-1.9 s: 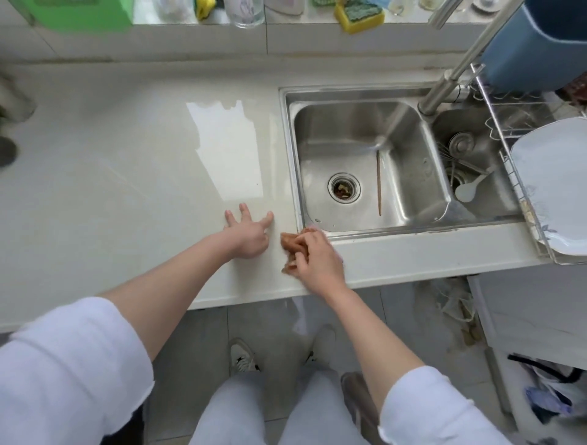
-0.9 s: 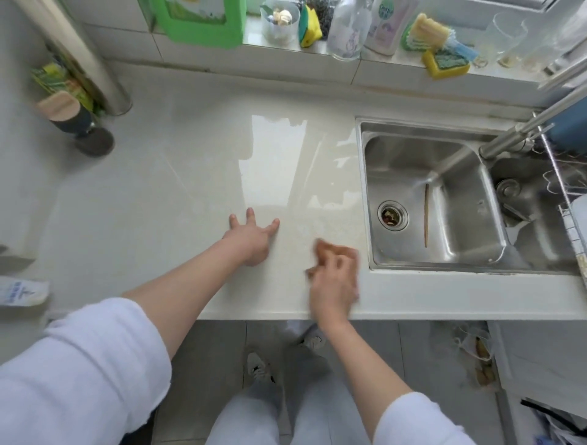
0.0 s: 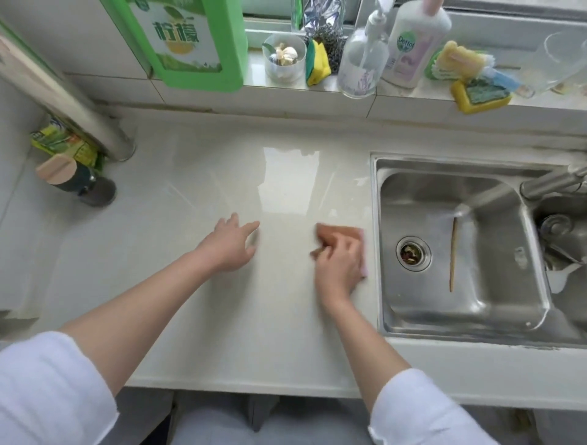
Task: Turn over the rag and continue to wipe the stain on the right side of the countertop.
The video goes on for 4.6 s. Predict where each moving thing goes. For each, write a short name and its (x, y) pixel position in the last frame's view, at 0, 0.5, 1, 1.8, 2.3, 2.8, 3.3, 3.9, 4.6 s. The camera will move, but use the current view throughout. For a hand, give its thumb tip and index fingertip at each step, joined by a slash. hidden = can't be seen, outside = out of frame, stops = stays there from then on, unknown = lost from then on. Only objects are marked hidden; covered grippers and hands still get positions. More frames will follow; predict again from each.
stained pink rag: (339, 238) (358, 235) (354, 237) (306, 222) (317, 214) (324, 176) (366, 139) (375, 137) (244, 145)
left hand: (252, 245)/(255, 220) (245, 220)/(246, 200) (223, 218)/(234, 185) (234, 215)/(250, 204) (246, 203)/(249, 171) (244, 185)/(249, 165) (253, 187)/(251, 147) (253, 188)/(252, 148) (189, 212)/(186, 167)
right hand: (328, 253)/(331, 241) (346, 245)/(354, 240) (353, 245)/(357, 238) (310, 238)/(305, 228) (322, 230)/(315, 223) (330, 189)/(324, 180) (366, 151)/(365, 143) (371, 150)/(372, 144) (245, 163)/(241, 155)

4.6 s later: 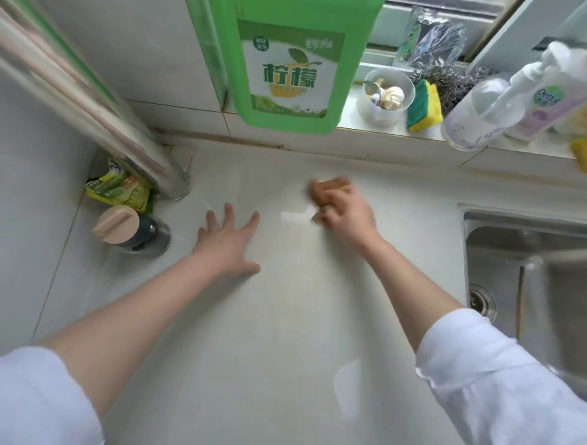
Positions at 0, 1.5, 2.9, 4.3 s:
stained pink rag: (326, 191) (284, 232) (330, 300) (439, 400)
left hand: (259, 267)/(255, 212) (263, 264)/(259, 210) (237, 329)/(226, 279) (234, 353)/(222, 293)
right hand: (325, 213)/(320, 201) (291, 259)/(280, 241) (325, 323)/(320, 298) (424, 423)/(428, 403)

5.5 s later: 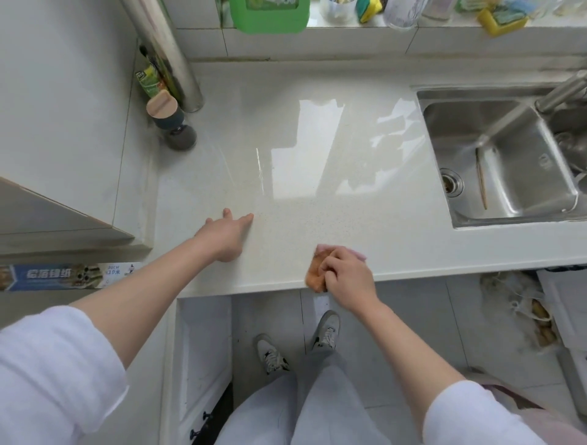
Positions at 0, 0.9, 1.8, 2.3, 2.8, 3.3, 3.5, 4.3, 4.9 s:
stained pink rag: (321, 266) (322, 203) (275, 152) (204, 160) (166, 185) (205, 200) (209, 263) (278, 110) (224, 111)
long blue aluminum foil box: (62, 276) (62, 276) (62, 276) (54, 266) (29, 261) (131, 205) stops
left hand: (228, 235)/(248, 211) (179, 238)/(206, 209) (180, 235)/(206, 208) (155, 268)/(171, 255) (138, 255)/(138, 252) (170, 240)/(176, 234) (181, 215)/(184, 198) (209, 211)/(206, 188) (183, 102)/(149, 97)
right hand: (330, 273)/(321, 277) (322, 219)/(319, 206) (283, 168)/(272, 161) (219, 171)/(203, 167) (175, 208)/(164, 204) (222, 208)/(207, 204) (227, 269)/(214, 275) (283, 124)/(272, 120) (237, 123)/(223, 117)

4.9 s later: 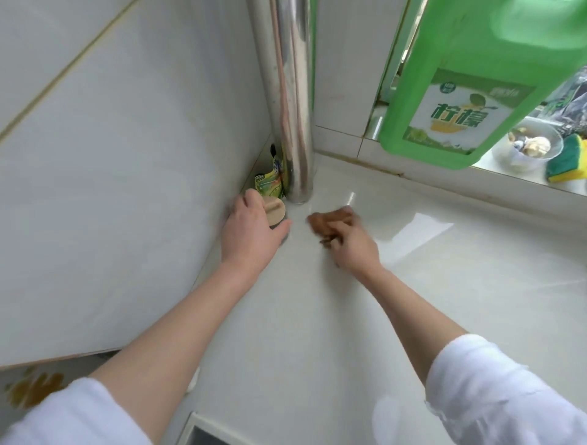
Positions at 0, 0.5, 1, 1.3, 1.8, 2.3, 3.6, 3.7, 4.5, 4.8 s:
stained pink rag: (328, 222) (284, 231) (323, 238) (328, 221) (291, 233) (275, 227) (326, 231) (373, 205) (375, 273) (375, 304)
dark spice jar with beige lid: (274, 217) (260, 245) (261, 249) (257, 262) (250, 264) (250, 264) (261, 257) (266, 244) (264, 225) (264, 225)
green and yellow seasoning packet: (269, 183) (269, 183) (269, 183) (269, 183) (276, 190) (267, 188) (271, 196) stops
left hand: (289, 220)/(258, 207) (261, 252)/(248, 228) (259, 256)/(246, 234) (258, 263)/(246, 234) (264, 178)/(262, 177) (249, 180)/(252, 182) (252, 254)/(260, 234) (256, 247)/(263, 223) (276, 314)/(291, 282) (259, 338)/(275, 300)
right hand: (337, 241)/(325, 226) (288, 254)/(278, 243) (338, 247)/(324, 238) (333, 240)/(321, 226) (299, 251)/(287, 240) (283, 247)/(267, 241) (341, 246)/(325, 228) (379, 222)/(372, 204) (372, 296)/(358, 270) (389, 329)/(368, 311)

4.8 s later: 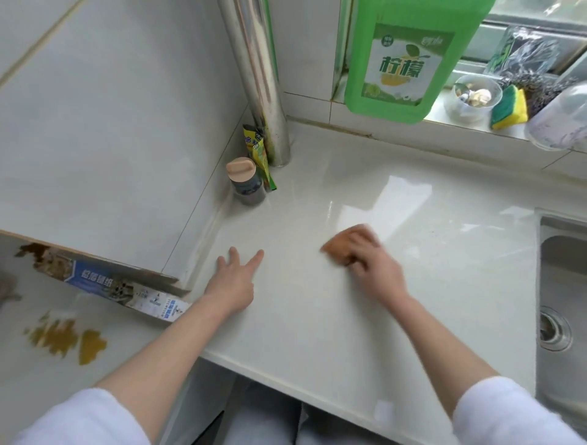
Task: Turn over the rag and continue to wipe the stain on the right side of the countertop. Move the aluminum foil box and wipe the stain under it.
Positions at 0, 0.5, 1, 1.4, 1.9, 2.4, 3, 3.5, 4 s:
stained pink rag: (345, 243) (295, 302) (163, 367) (82, 378) (70, 354) (76, 393) (32, 397) outside outside
long blue aluminum foil box: (110, 285) (110, 285) (110, 285) (110, 285) (110, 285) (110, 285) (110, 285) (103, 275) (114, 265)
left hand: (245, 280)/(259, 248) (246, 283)/(252, 258) (157, 399)/(165, 350) (76, 397)/(76, 391) (10, 350)/(17, 362) (50, 356)/(87, 348) (5, 415)/outside outside outside
right hand: (357, 264)/(339, 250) (307, 303)/(289, 299) (168, 338)/(144, 344) (92, 369)/(71, 384) (104, 325)/(95, 333) (47, 340)/(28, 346) (40, 389)/(43, 336) (78, 325)/(92, 299) (91, 299)/(96, 278)

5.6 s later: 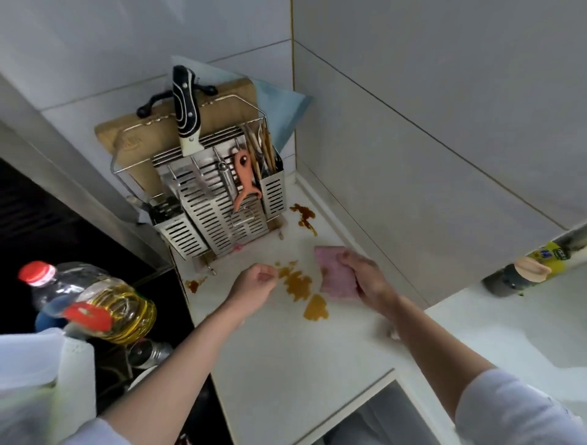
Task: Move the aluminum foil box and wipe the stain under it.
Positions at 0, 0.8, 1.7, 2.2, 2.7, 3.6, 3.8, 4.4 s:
stained pink rag: (335, 272) (298, 241) (298, 220) (297, 216) (298, 226) (297, 194) (311, 216) (301, 221)
left hand: (275, 278)/(277, 274) (261, 313)/(254, 270) (259, 295)/(255, 269) (257, 291)/(256, 270) (255, 291)/(255, 271) stops
right hand: (339, 259)/(330, 259) (303, 242)/(292, 235) (299, 230)/(293, 229) (294, 223)/(289, 223) (306, 240)/(299, 239) (297, 218)/(295, 197) (312, 232)/(312, 214) (301, 233)/(292, 229)

